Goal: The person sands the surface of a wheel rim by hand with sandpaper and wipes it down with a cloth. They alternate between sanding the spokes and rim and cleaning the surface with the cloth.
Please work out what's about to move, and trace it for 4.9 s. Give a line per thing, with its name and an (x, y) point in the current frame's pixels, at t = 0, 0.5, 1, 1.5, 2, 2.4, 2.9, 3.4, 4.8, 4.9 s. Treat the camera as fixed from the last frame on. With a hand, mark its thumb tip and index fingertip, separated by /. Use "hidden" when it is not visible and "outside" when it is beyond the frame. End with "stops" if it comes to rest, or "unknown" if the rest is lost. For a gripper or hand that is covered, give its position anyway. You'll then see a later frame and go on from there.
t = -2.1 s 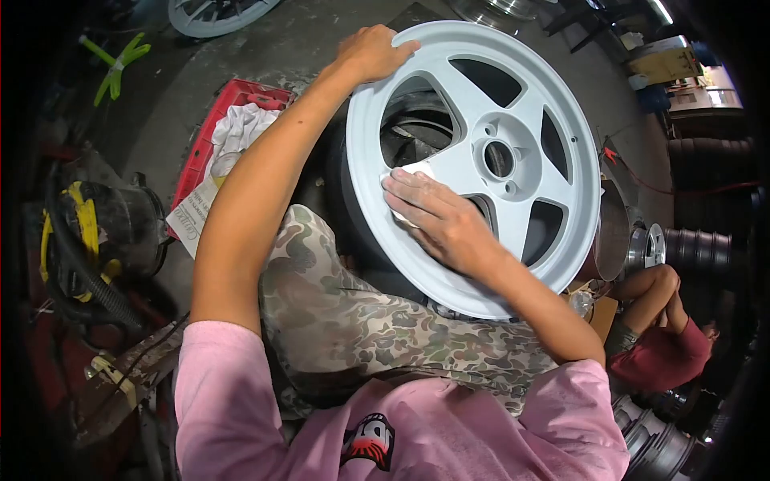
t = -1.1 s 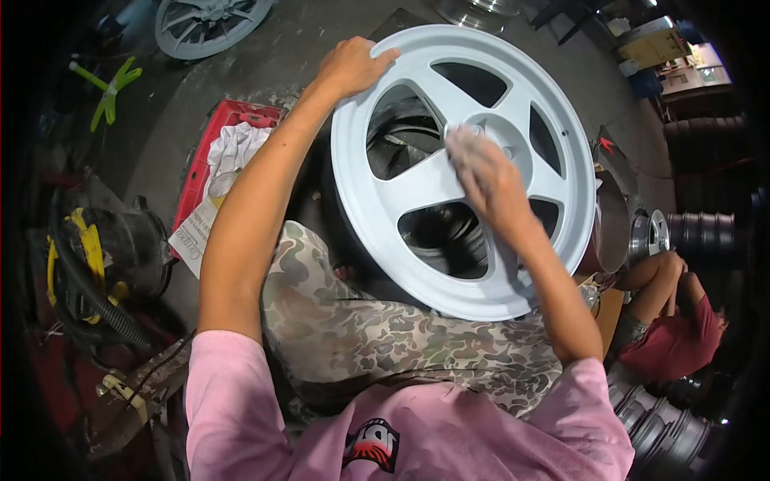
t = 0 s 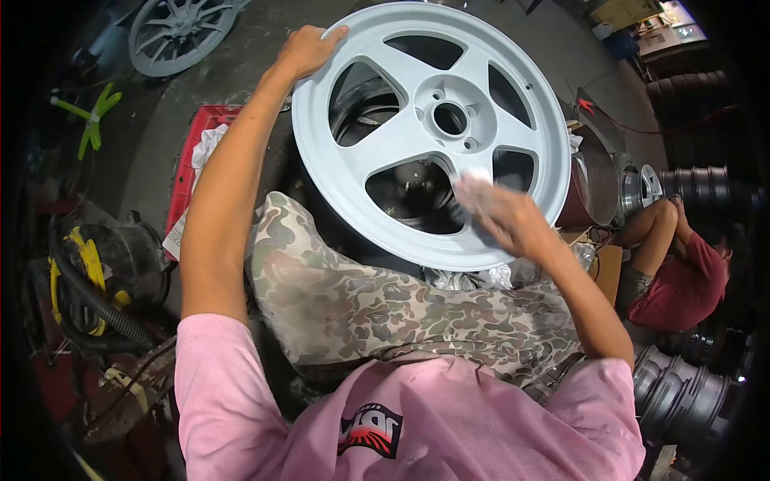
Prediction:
small white sandpaper piece: (474, 182) (458, 243) (555, 217) (532, 68) (381, 204) (413, 226) (565, 337) (577, 113) (594, 293) (589, 281)
left hand: (349, 29)/(331, 45) (344, 30)/(328, 45) (342, 27)/(329, 41) (349, 25)/(339, 43) (316, 31)/(328, 48) (300, 56)/(301, 75) (306, 133)/(300, 153) (372, 249)/(363, 215) (441, 274)/(435, 246) (458, 271)/(445, 243)
right hand: (482, 214)/(462, 193) (417, 245)/(410, 239) (545, 227)/(540, 229) (532, 82)/(536, 81) (395, 241)/(378, 225) (363, 241)/(352, 213) (454, 291)/(445, 273) (559, 101)/(560, 103) (535, 232)/(530, 228) (526, 226)/(522, 224)

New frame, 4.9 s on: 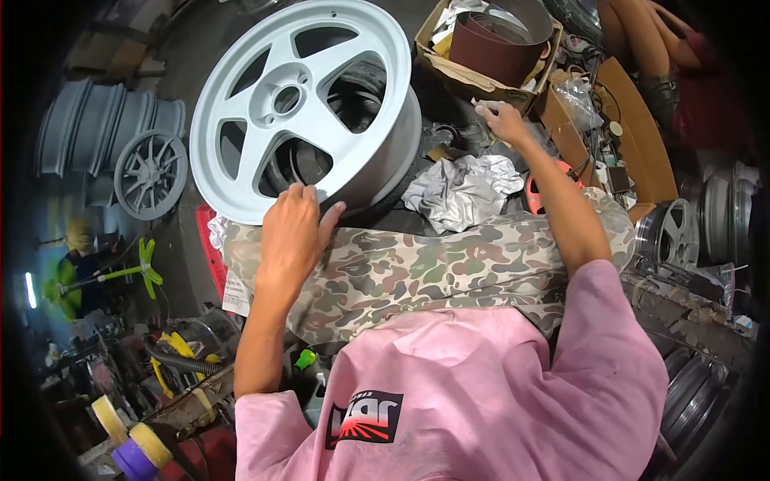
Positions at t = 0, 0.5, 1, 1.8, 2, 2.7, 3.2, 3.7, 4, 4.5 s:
white wiping cloth: (462, 190) (454, 191) (490, 157) (380, 23) (428, 109) (246, 164) hidden (287, 57) (262, 92) (312, 75)
left hand: (338, 206)/(312, 193) (402, 143)/(396, 128) (426, 162)/(426, 153) outside (491, 76)/(491, 65) (363, 321)/(367, 296) (170, 143)/(186, 140) (182, 155)/(192, 156) (183, 150)/(191, 149) (177, 150)/(190, 150)
right hand: (476, 110)/(476, 110) (478, 188)/(484, 173) (481, 116)/(481, 119) (581, 87)/(483, 55) (529, 78)/(473, 72) (275, 176)/(271, 153) outside (281, 87)/(305, 66) (299, 88)/(291, 85) (368, 84)/(350, 61)

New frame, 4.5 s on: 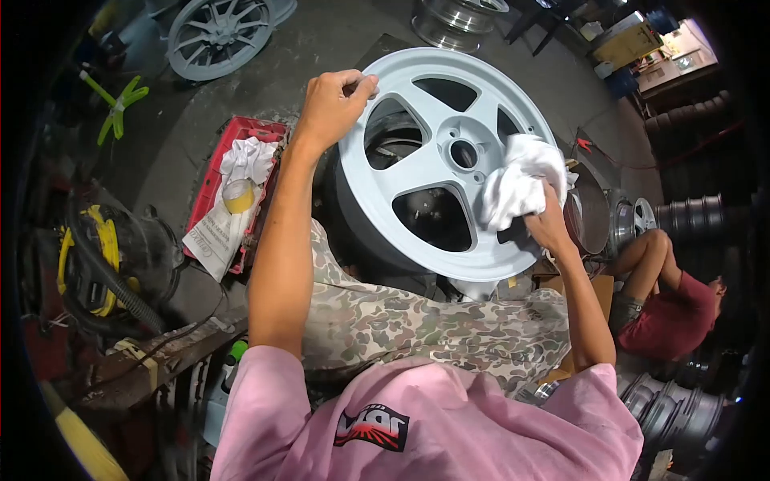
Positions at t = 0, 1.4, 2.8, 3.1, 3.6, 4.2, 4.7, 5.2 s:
white wiping cloth: (522, 180) (416, 125) (419, 77) (474, 88) (425, 67) (414, 110) (426, 191) (429, 195)
left hand: (374, 78)/(370, 89) (349, 79)/(344, 80) (375, 79)/(361, 87) (375, 76)/(362, 86) (366, 68)/(363, 88) (369, 69)/(362, 84) (375, 89)/(362, 84) (371, 89)/(358, 82)
right hand: (520, 208)/(524, 181) (426, 145)/(431, 106) (434, 88)/(436, 60) (474, 85)/(491, 80) (435, 78)/(440, 55) (374, 100)/(384, 95) (405, 212)/(396, 188) (413, 234)/(411, 214)

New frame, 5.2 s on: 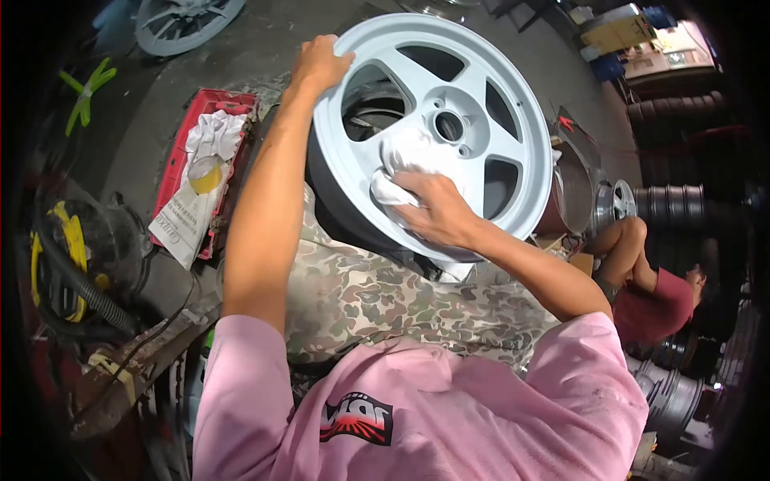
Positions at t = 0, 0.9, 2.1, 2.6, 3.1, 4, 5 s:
white wiping cloth: (415, 168) (528, 232) (523, 247) (454, 119) (555, 97) (543, 187) (483, 280)
left hand: (351, 54)/(338, 47) (351, 54)/(338, 40) (359, 49)/(344, 44) (357, 48)/(340, 44) (353, 38)/(338, 50) (308, 34)/(312, 55) (322, 24)/(321, 39)
right hand: (397, 211)/(395, 189) (499, 214)/(503, 212) (526, 203)/(514, 199) (459, 145)/(474, 129) (551, 100)/(550, 107) (555, 182)/(547, 163) (513, 298)/(500, 279)

